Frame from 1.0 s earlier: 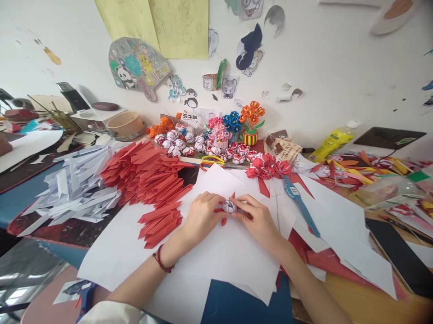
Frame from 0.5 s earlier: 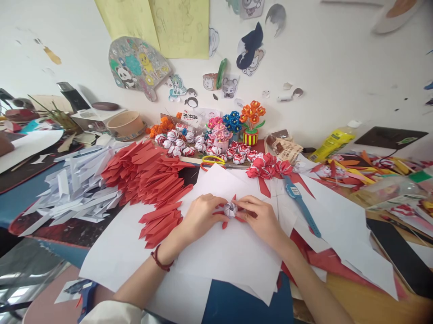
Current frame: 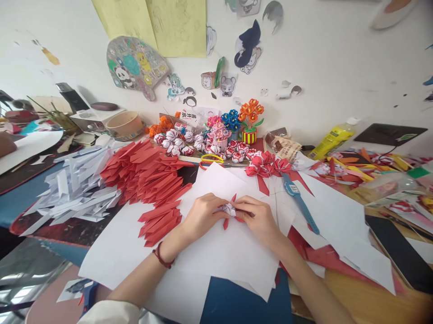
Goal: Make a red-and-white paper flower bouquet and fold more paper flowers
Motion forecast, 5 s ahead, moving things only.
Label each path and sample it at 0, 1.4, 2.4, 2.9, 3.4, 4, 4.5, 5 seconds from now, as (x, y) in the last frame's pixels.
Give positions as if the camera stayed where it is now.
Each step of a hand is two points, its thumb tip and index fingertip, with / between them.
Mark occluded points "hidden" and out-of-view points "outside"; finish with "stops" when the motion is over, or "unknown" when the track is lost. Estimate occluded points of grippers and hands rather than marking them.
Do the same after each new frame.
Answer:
red-and-white folded paper flower: (229, 210) (237, 218) (235, 214) (232, 207) (234, 206) (231, 203) (228, 200) (228, 200)
left hand: (230, 215)/(231, 205) (240, 224)/(242, 218) (237, 227)/(238, 201) (227, 215)/(229, 197) (224, 217)/(223, 208) (230, 210)/(228, 203) (229, 204)/(228, 199) (229, 206)/(227, 200)
right hand: (236, 210)/(228, 206) (240, 205)/(238, 207) (246, 201)/(243, 203) (240, 204)/(240, 191) (236, 211)/(231, 196) (238, 208)/(236, 203) (232, 200)/(231, 201) (234, 201)/(231, 203)

